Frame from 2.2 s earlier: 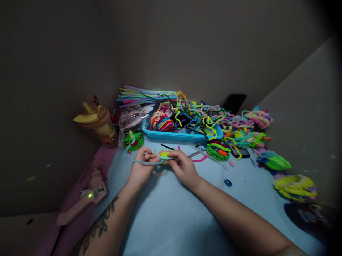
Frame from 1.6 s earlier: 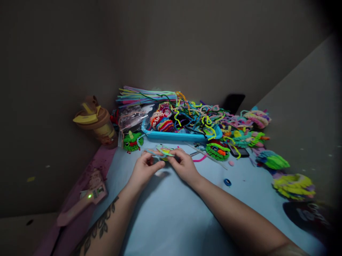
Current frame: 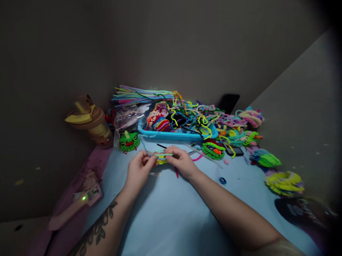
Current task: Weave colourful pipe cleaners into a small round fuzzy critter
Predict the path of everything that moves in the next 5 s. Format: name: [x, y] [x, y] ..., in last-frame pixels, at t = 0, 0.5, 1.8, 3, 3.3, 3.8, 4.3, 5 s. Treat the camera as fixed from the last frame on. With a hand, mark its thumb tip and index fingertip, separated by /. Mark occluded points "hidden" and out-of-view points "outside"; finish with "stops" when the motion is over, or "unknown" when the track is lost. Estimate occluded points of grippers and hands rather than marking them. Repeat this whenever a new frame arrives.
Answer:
left hand: [158, 157]/[153, 160] [156, 155]/[152, 160] [149, 155]/[150, 160] [157, 158]/[157, 158] [157, 159]/[158, 161] [157, 161]/[158, 163] [158, 160]/[158, 162] [160, 164]/[161, 163]

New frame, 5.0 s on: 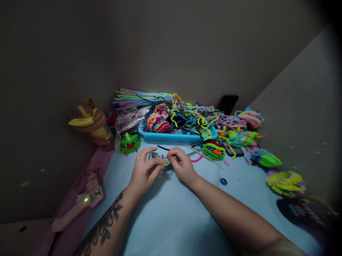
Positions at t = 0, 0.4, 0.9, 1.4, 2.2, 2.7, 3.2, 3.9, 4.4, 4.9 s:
small round multicoloured pipe cleaner weave: [162, 161] [163, 163] [161, 162] [159, 160] [162, 155] [162, 155] [161, 156] [163, 152] [161, 158] [161, 159]
left hand: [161, 165]/[162, 165] [156, 159]/[154, 164] [153, 158]/[152, 162] [152, 156]/[153, 155] [157, 159]/[153, 160] [156, 159]/[156, 154] [157, 160]/[156, 160] [158, 161]/[159, 160] [155, 155]/[153, 157] [152, 153]/[149, 156]
right hand: [170, 155]/[168, 159] [171, 157]/[169, 161] [186, 143]/[186, 146] [186, 142]/[179, 142] [164, 161]/[165, 162] [162, 166]/[161, 167] [167, 159]/[166, 160] [168, 157]/[167, 160] [171, 156]/[169, 158] [171, 155]/[170, 155]

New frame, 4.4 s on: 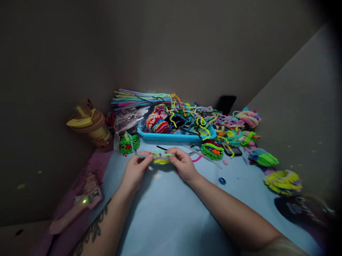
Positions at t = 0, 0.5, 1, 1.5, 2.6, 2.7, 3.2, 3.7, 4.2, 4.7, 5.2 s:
left hand: [155, 155]/[152, 157] [151, 153]/[148, 156] [153, 153]/[148, 157] [145, 155]/[146, 152] [149, 152]/[144, 156] [152, 154]/[148, 158] [154, 161]/[153, 163] [150, 156]/[150, 158] [153, 155]/[150, 159] [158, 162]/[157, 163] [150, 153]/[147, 157]
right hand: [170, 156]/[169, 158] [170, 155]/[170, 155] [171, 154]/[171, 155] [171, 153]/[167, 148] [170, 160]/[166, 146] [171, 155]/[168, 145] [168, 156]/[166, 156] [166, 156]/[165, 158] [166, 157]/[165, 160] [162, 162]/[162, 163] [166, 158]/[165, 160]

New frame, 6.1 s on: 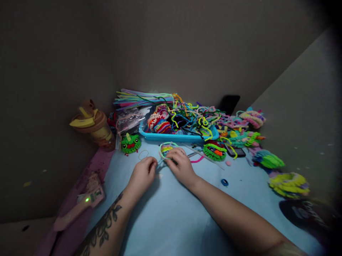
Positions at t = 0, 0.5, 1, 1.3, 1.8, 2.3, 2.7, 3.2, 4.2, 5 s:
small round multicoloured pipe cleaner weave: [168, 151] [164, 156] [166, 154] [166, 153] [163, 154] [163, 154] [161, 159] [160, 158] [160, 158] [162, 163]
left hand: [155, 164]/[157, 167] [156, 161]/[155, 161] [154, 161]/[155, 154] [155, 158]/[155, 159] [158, 160]/[155, 161] [162, 168]/[161, 153] [160, 165]/[159, 159] [155, 166]/[161, 158] [150, 157]/[151, 155] [158, 165]/[157, 163]
right hand: [166, 159]/[164, 160] [162, 167]/[160, 167] [165, 161]/[163, 163] [167, 158]/[166, 160] [165, 164]/[162, 166] [169, 159]/[166, 160] [166, 163]/[164, 165] [166, 167]/[160, 169] [166, 162]/[165, 163] [171, 157]/[165, 157]

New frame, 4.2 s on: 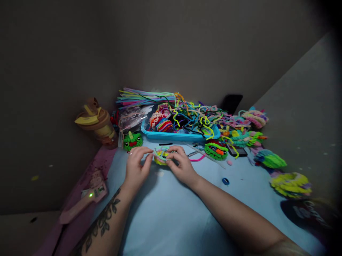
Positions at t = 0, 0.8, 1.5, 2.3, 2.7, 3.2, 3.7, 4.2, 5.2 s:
small round multicoloured pipe cleaner weave: [161, 156] [164, 161] [165, 162] [166, 160] [166, 159] [163, 153] [161, 155] [167, 160] [166, 160]
left hand: [152, 155]/[153, 153] [159, 163]/[159, 160] [161, 162]/[161, 163] [160, 162]/[159, 159] [159, 162]/[161, 160] [157, 161]/[161, 162] [158, 162]/[160, 164] [157, 164]/[164, 165] [163, 165]/[164, 155]
right hand: [168, 160]/[166, 161] [172, 155]/[167, 155] [167, 159]/[169, 161] [172, 152]/[170, 150] [175, 149]/[172, 150] [173, 152]/[176, 149] [173, 158]/[167, 154] [174, 158]/[168, 158] [168, 159]/[167, 161]

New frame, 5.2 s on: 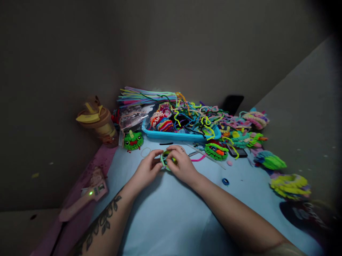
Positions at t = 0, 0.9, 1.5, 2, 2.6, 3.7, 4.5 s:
small round multicoloured pipe cleaner weave: [167, 159] [168, 155] [169, 149] [166, 153] [164, 158] stops
left hand: [163, 164]/[164, 154] [161, 160]/[161, 165] [138, 146]/[136, 150] [157, 157]/[158, 158] [159, 161]/[159, 164] [157, 154]/[154, 160] [157, 154]/[155, 159]
right hand: [169, 159]/[167, 161] [165, 161]/[165, 159] [175, 150]/[174, 151] [170, 157]/[167, 157] [167, 159]/[167, 162] [172, 155]/[172, 148] [171, 152]/[170, 150]

